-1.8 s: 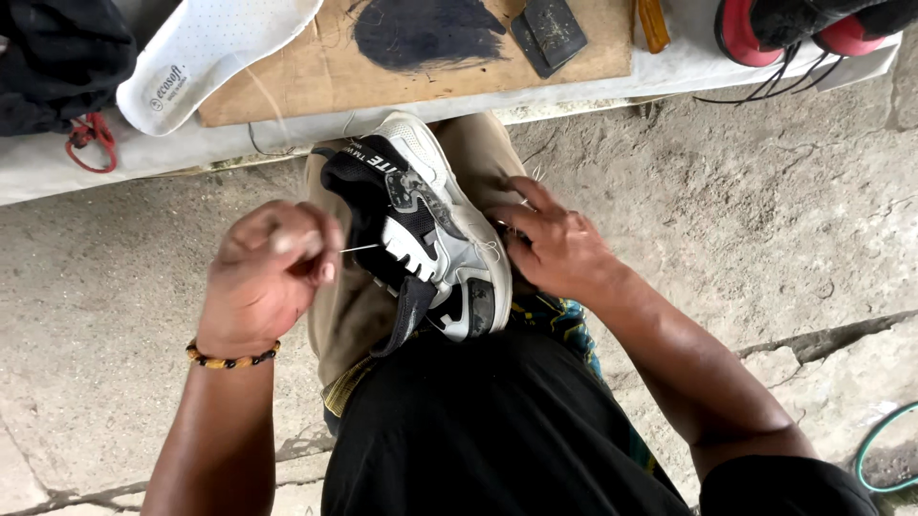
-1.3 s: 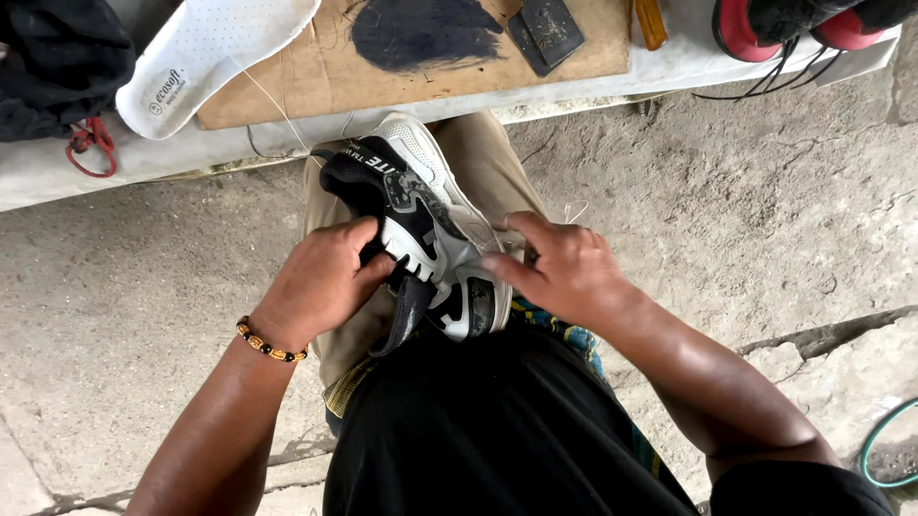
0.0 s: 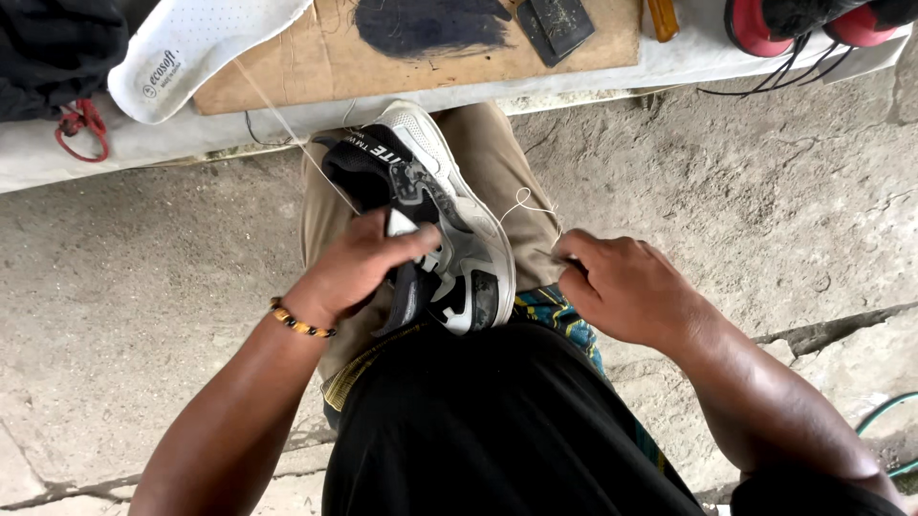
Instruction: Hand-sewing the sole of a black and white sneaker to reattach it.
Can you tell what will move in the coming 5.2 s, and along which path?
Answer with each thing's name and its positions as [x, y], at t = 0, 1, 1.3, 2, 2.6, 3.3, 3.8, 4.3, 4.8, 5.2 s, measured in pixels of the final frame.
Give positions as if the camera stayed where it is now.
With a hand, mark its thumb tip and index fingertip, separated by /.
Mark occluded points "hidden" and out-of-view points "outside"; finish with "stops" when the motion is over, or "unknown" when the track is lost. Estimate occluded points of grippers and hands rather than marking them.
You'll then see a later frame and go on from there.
black-handled stitching awl: [569, 262] [525, 257] hidden hidden [514, 245] [504, 249] [526, 250] [552, 243] [563, 235] [539, 243]
white sewing thread: [522, 201] [520, 201] [520, 201] [520, 201] [523, 202] [524, 203] [522, 195] [524, 207] [538, 217] [525, 220]
left hand: [434, 232]/[431, 226] [438, 230]/[458, 216] [445, 236]/[460, 221] [456, 235]/[453, 215] [329, 232]/[330, 228] [431, 266]/[433, 252] [435, 254]/[422, 240] [331, 211]/[308, 223] [404, 257]/[409, 239] [394, 257]/[388, 247]
right hand: [567, 266]/[559, 254] [525, 258]/[500, 241] [520, 258]/[507, 252] [495, 264]/[497, 251] [508, 257]/[510, 233] [505, 255]/[516, 245] [491, 262]/[509, 261] [538, 255]/[540, 250] [557, 238]/[544, 232] [527, 251]/[520, 228]

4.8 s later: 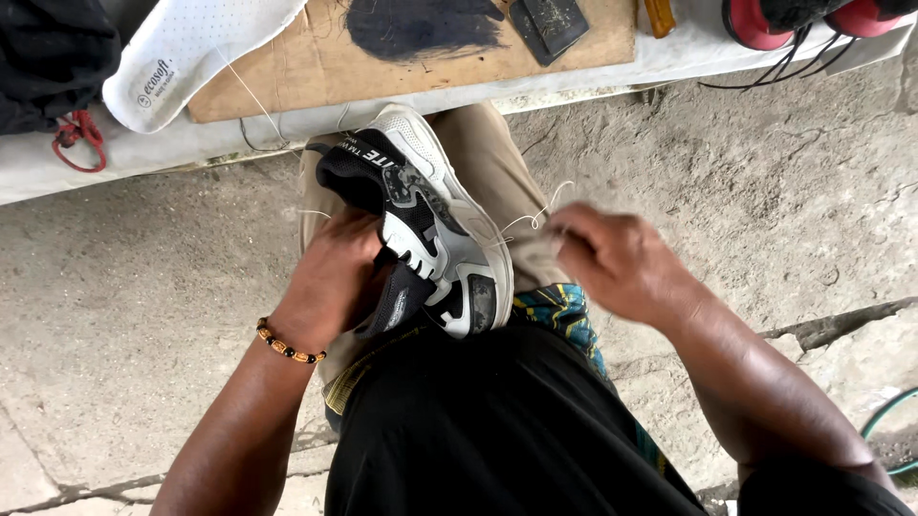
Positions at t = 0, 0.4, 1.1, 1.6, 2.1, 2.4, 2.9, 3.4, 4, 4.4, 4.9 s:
black-handled stitching awl: [559, 236] [535, 245] [526, 243] [629, 277] [538, 242] [605, 208] [531, 258] [692, 181] [568, 279] [527, 263] [532, 259]
white sewing thread: [534, 219] [521, 222] [514, 255] [522, 244] [552, 186] [552, 208] [510, 217] [594, 217] [568, 268] [518, 237] [519, 232]
left hand: [401, 261]/[405, 243] [392, 261]/[385, 251] [389, 257]/[382, 245] [490, 252]/[487, 217] [567, 207]/[576, 165] [497, 225]/[496, 205] [520, 194]/[539, 158] [376, 261]/[383, 225] [302, 249]/[307, 270] [396, 257]/[369, 260] [365, 234]/[326, 243]
right hand: [553, 240]/[540, 234] [523, 254]/[515, 230] [522, 245]/[515, 234] [649, 278]/[601, 253] [500, 253]/[518, 257] [582, 215]/[569, 211] [518, 274]/[498, 268] [630, 171]/[691, 236] [577, 246]/[541, 274] [490, 266]/[524, 249] [498, 260]/[524, 259]

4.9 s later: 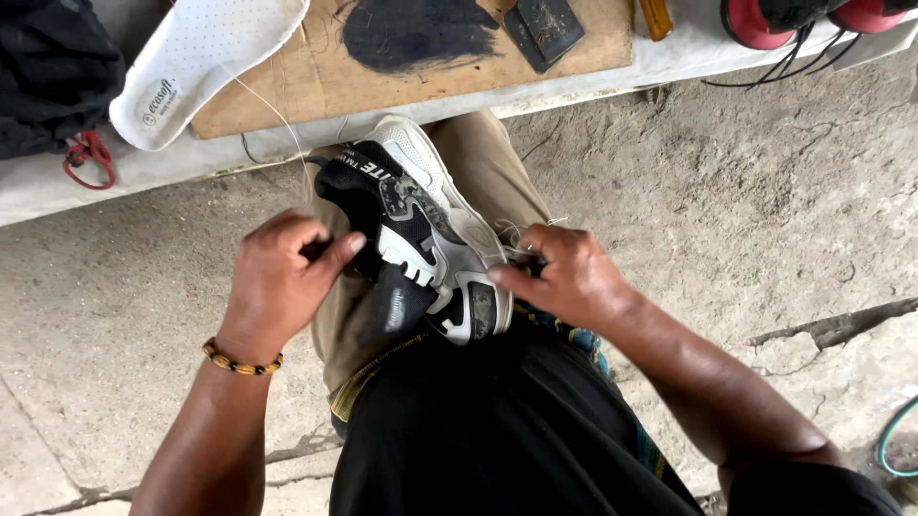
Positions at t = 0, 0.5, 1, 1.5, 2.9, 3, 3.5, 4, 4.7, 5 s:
black-handled stitching awl: [531, 262] [525, 268] [557, 264] [539, 270] [550, 273] [523, 298] [523, 273] [523, 269] stops
left hand: [363, 240]/[325, 250] [445, 220]/[453, 231] [430, 213]/[449, 222] [444, 207]/[455, 236] [431, 213]/[439, 238] [434, 208]/[442, 237] [432, 208]/[440, 238] [429, 210]/[440, 233] [431, 209]/[448, 220] [429, 214]/[449, 215]
right hand: [496, 264]/[523, 263] [528, 269]/[507, 246] [555, 273]/[543, 204] [528, 278]/[524, 259] [538, 276]/[515, 265] [534, 297]/[502, 297] [515, 277]/[500, 255] [519, 272]/[501, 254] stops

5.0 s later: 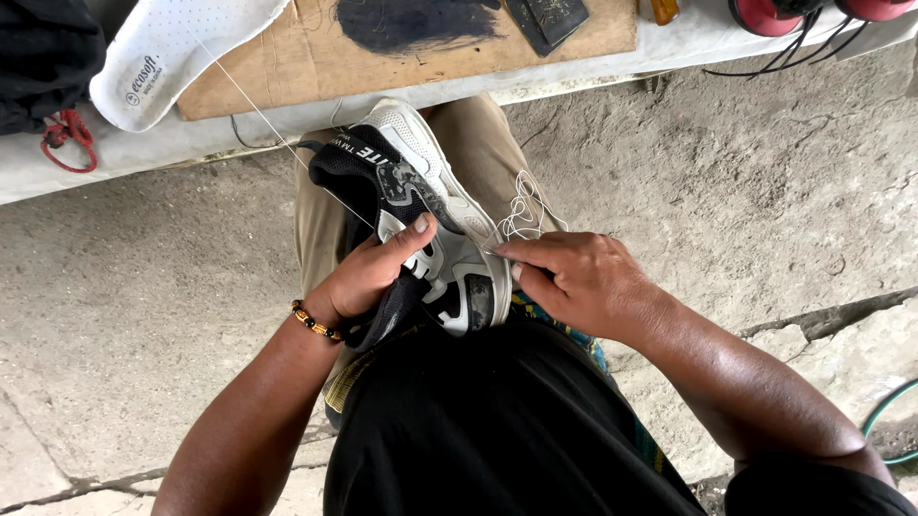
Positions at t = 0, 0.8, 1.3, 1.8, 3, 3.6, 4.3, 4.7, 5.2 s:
black-handled stitching awl: [519, 259] hidden hidden [516, 234] [511, 244] [509, 247] [540, 240] [545, 256] [524, 250]
left hand: [429, 207]/[449, 208] [454, 228]/[456, 213] [446, 224]/[447, 221] [404, 270]/[379, 225] [372, 224]/[377, 214] [433, 242]/[430, 240] [442, 260]/[415, 270] [439, 246]/[429, 233] [297, 228]/[299, 207]
right hand: [518, 261]/[499, 247] [508, 260]/[507, 261] [490, 270]/[490, 255] [510, 249]/[506, 237] [513, 253]/[518, 241] [506, 254]/[522, 243] [500, 250]/[554, 246] [533, 271]/[513, 278] [524, 257]/[509, 245]

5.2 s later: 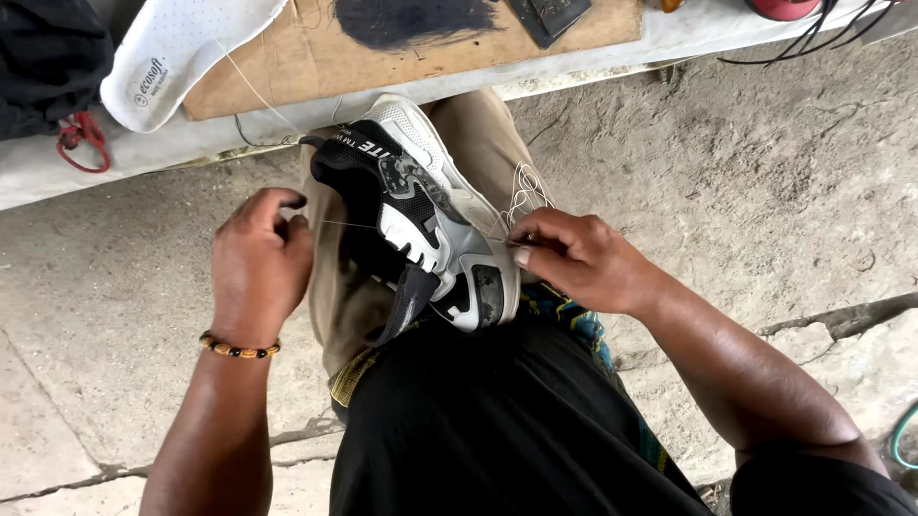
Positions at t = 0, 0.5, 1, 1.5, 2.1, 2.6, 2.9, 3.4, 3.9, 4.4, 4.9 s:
left hand: [299, 226]/[300, 204] [410, 260]/[397, 238] [408, 268]/[389, 263] [406, 267]/[382, 271] [398, 275]/[383, 276] [392, 272]/[382, 276] [388, 273]/[383, 277] [396, 273]/[386, 275] [397, 275]/[383, 272] [408, 272]/[390, 270] [405, 268]/[385, 267]

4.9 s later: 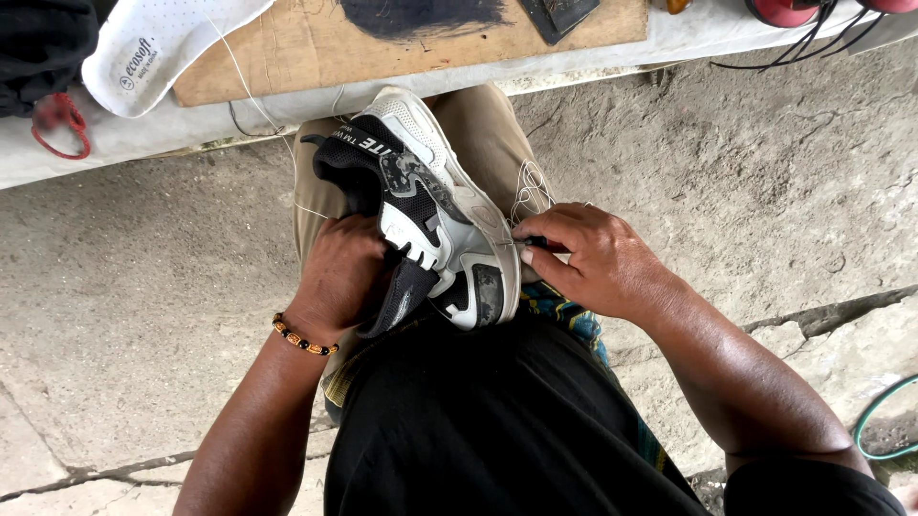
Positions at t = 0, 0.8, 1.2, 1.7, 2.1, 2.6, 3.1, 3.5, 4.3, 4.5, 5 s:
black-handled stitching awl: [534, 241] [542, 247] [545, 245] [545, 246] [552, 247] [551, 257] [546, 244] stops
left hand: [406, 264]/[386, 263] [390, 265]/[384, 265] [392, 243]/[379, 215] [374, 269]/[354, 249] [372, 218]/[374, 205] [423, 252]/[427, 219] [422, 252]/[417, 237] [418, 252]/[412, 238] [425, 249]/[416, 229] stops
right hand: [521, 247]/[513, 231] [535, 252]/[527, 237] [538, 250]/[528, 235] [539, 252]/[532, 237] [544, 256]/[536, 240] [550, 261]/[527, 262] [539, 254]/[528, 237] stops

